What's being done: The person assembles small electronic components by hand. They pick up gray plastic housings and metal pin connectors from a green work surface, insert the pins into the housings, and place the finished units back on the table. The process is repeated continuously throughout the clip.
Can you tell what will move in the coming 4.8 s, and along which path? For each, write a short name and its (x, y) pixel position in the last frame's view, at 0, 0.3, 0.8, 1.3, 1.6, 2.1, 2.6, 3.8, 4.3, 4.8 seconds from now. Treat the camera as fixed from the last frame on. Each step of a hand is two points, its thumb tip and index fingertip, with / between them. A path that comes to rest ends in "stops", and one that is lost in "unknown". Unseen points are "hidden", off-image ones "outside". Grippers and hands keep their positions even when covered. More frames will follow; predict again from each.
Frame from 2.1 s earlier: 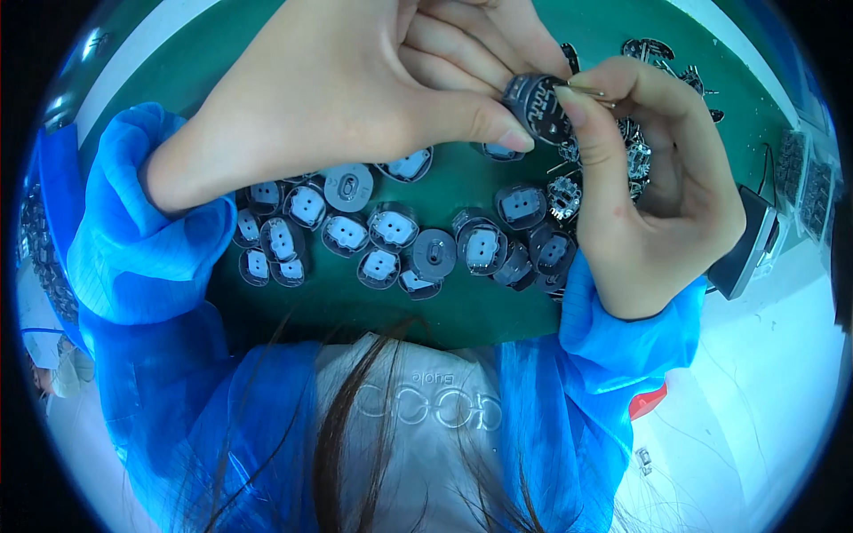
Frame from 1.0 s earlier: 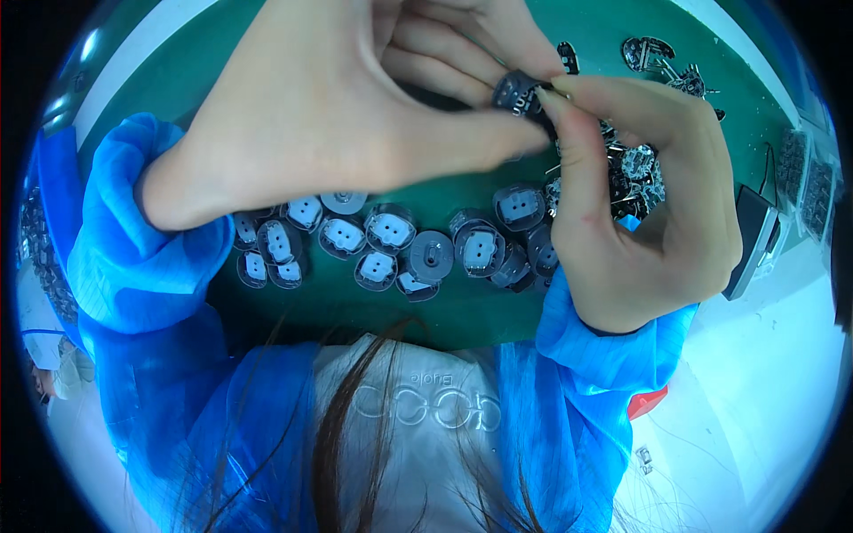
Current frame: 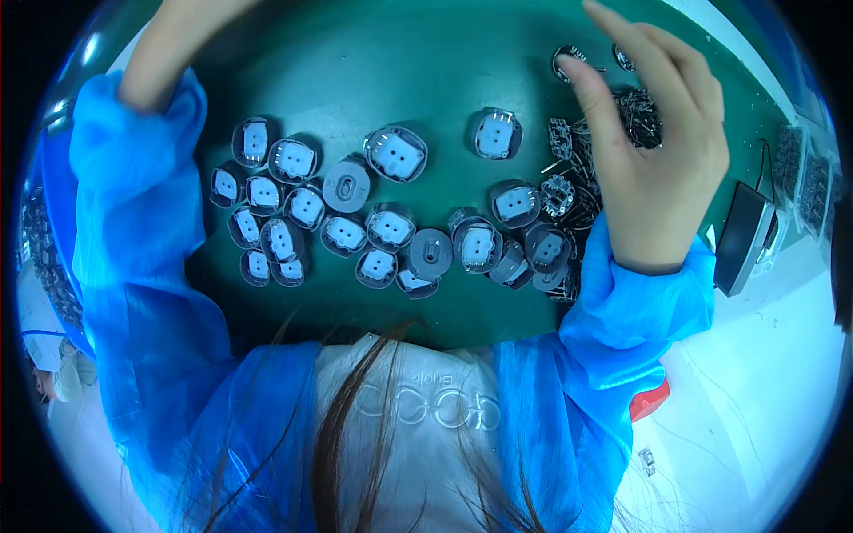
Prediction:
gray plastic housing: (496, 135) (487, 139) (475, 103) (491, 108) (511, 91) (513, 71) hidden hidden hidden hidden
round circuit board with metal pins: (568, 63) (549, 80) (503, 112) (511, 116) (519, 104) (529, 95) hidden hidden hidden hidden
gray plastic housing: (396, 153) (396, 153) (396, 153) (396, 153) (396, 153) (396, 153) (396, 153) (490, 44) (502, 93) (497, 102)
round circuit board with metal pins: hidden hidden hidden hidden hidden hidden hidden (513, 138) (520, 102) (517, 109)
left hand: outside (461, 188)/(504, 124) (465, 148)/(473, 81) (478, 151)/(484, 102) (497, 140)/(510, 81) (478, 95)/(508, 15) unknown
right hand: (580, 59)/(589, 14) (567, 72)/(565, 46) (523, 96)/(530, 50) (543, 104)/(586, 56) (530, 88)/(555, 19) (545, 85)/(521, 23) (548, 162)/(555, 120) (543, 122)/(550, 94) (535, 109)/(552, 80) (541, 103)/(552, 82)

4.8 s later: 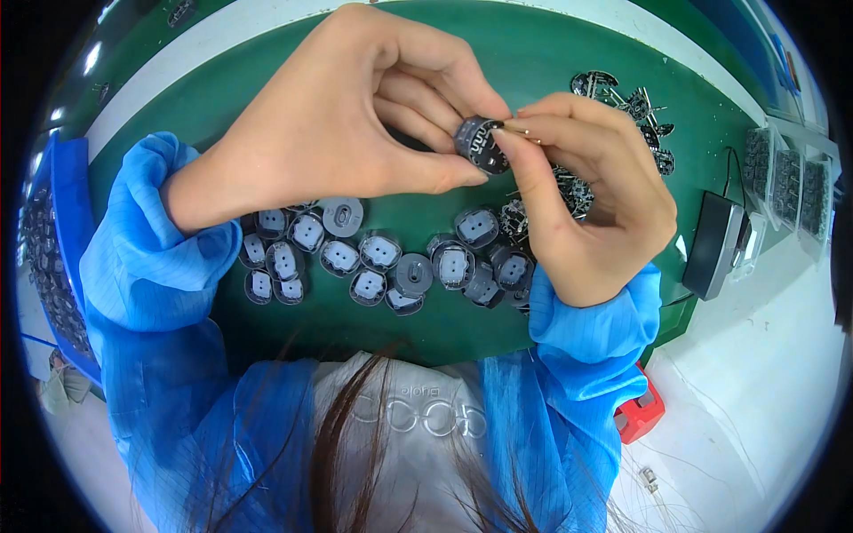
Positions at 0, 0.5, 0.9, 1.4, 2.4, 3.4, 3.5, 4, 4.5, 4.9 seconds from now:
gray plastic housing: hidden hidden hidden hidden (434, 108) (477, 126) (481, 133) (476, 142) (472, 124) hidden
left hand: (454, 176)/(468, 120) (453, 178)/(466, 126) (458, 158)/(481, 120) (439, 147)/(469, 123) outside (443, 157)/(460, 108) (453, 167)/(461, 115) (457, 172)/(467, 121) (439, 145)/(459, 106) outside
right hand: (508, 141)/(516, 124) (502, 146)/(509, 130) (501, 142)/(502, 120) (488, 157)/(478, 74) (513, 151)/(515, 131) (514, 139)/(513, 96) (508, 139)/(517, 110) (503, 141)/(521, 123) (479, 148)/(488, 93) (495, 158)/(499, 119)

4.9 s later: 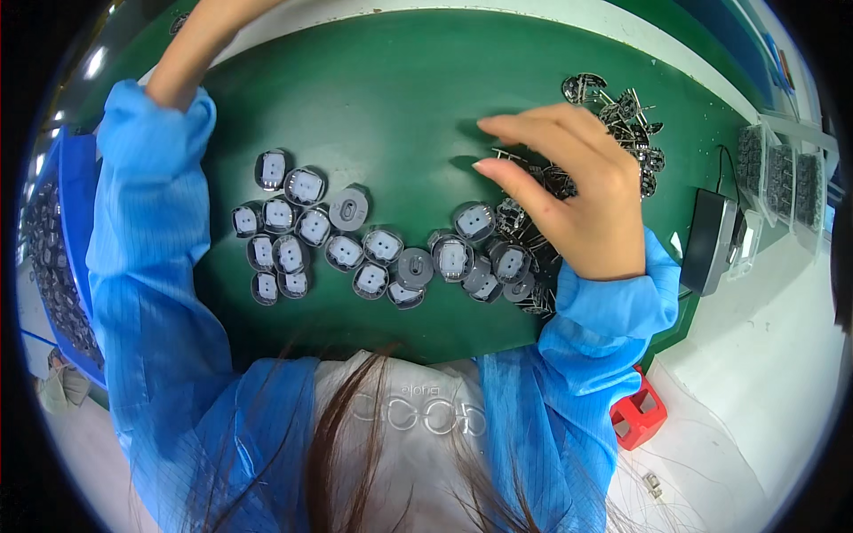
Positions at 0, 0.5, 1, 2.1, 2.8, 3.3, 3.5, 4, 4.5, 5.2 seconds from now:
gray plastic housing: hidden hidden hidden (475, 70) (508, 73) (569, 36) (588, 60) (574, 72) (600, 67) (604, 54)
round circuit board with metal pins: hidden hidden hidden (648, 34) (577, 58) (598, 61) (605, 67) (593, 72) (609, 73) (610, 66)
gray plastic housing: (349, 208) (349, 208) (425, 169) (524, 107) stops
pile of gray plastic housings: (378, 248) (378, 248) (415, 234) (449, 171) stops
left hand: outside (238, 302)/(302, 110) (379, 301)/(397, 141) (433, 83)/(483, 64) (475, 111)/(519, 67) (539, 83)/(571, 52) (554, 98)/(589, 60) (546, 95)/(570, 67) (565, 85)/(584, 68) (567, 61)/(582, 46)
right hand: (497, 159)/(500, 123) (531, 130)/(524, 110) (534, 255)/(514, 222) (604, 45)/(589, 7) (560, 67)/(569, 47) (578, 66)/(593, 54) (584, 69)/(600, 59) (578, 77)/(598, 69) (595, 73)/(616, 70) (577, 68)/(576, 34)

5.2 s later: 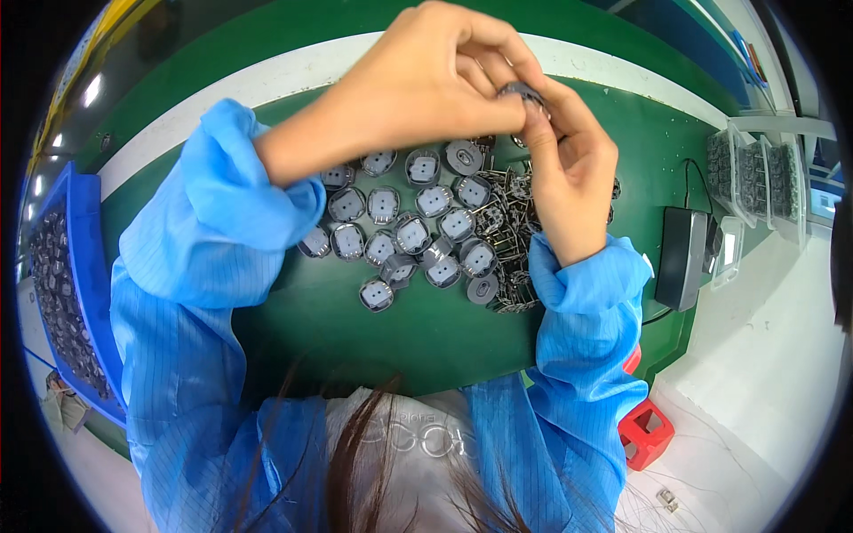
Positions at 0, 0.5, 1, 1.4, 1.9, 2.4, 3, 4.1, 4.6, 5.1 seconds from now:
gray plastic housing: (521, 95) (410, 37) (331, 12) (331, 12) (331, 12) (331, 12) (331, 12) hidden hidden hidden
round circuit board with metal pins: (528, 105) (414, 39) (330, 10) (330, 10) (330, 10) (330, 10) (330, 10) hidden hidden hidden
gray plastic housing: (464, 156) (464, 156) (491, 99) (484, 104) (494, 101) (496, 119) (496, 121) (429, 24) (361, 23) (361, 23)
round circuit board with metal pins: hidden hidden (521, 117) (516, 122) (540, 108) (513, 125) (509, 127) hidden (361, 20) (361, 20)
gray plastic housing: (422, 167) (422, 167) (422, 167) (422, 167) (422, 167) (422, 167) (422, 167) (422, 167) (422, 167) (454, 120)
round circuit board with metal pins: hidden hidden (479, 161) (479, 161) (479, 161) (479, 161) (479, 161) (479, 161) (472, 157) (479, 141)
left hand: (500, 102)/(515, 83) (410, 20)/outside (471, 125)/(489, 104) (470, 140)/(479, 109) (481, 126)/(492, 104) (479, 139)/(507, 101) (480, 136)/(499, 105) (417, 22)/(416, 15) (381, 160)/(433, 140) (427, 137)/(460, 109)
right hand: (512, 107)/(508, 73) (494, 138)/(483, 119) (526, 101)/(535, 81) (524, 108)/(536, 90) (543, 101)/(561, 84) (522, 107)/(528, 91) (520, 111)/(526, 95) (487, 143)/(498, 116) (471, 154)/(483, 139) (480, 133)/(492, 127)

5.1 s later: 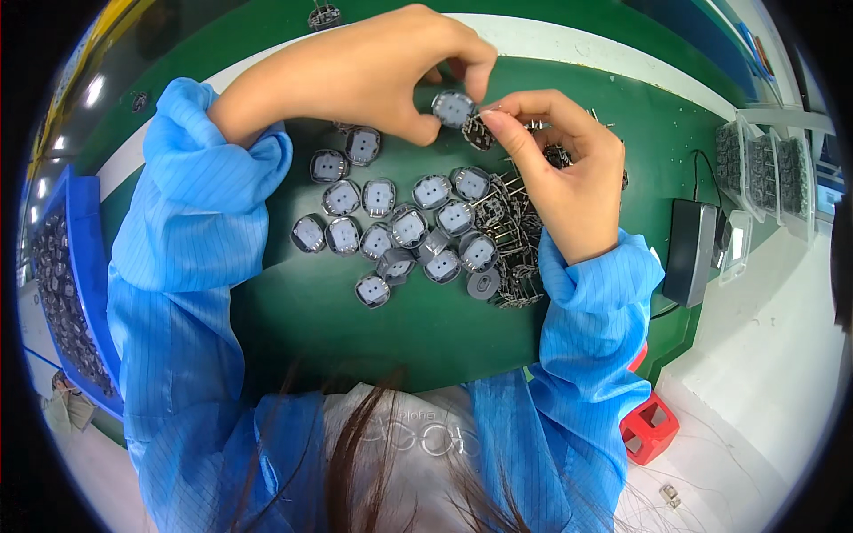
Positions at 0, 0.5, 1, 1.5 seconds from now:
gray plastic housing: (453, 108) (487, 114) (498, 124) (506, 96)
round circuit board with metal pins: (480, 129) (501, 120) (505, 128) (516, 109)
left hand: (426, 126)/(460, 96) (460, 138)/(494, 105) (459, 129)/(487, 106) (489, 109)/(513, 87)
right hand: (482, 121)/(493, 115) (507, 107)/(526, 98) (511, 110)/(522, 92) (506, 109)/(492, 80)

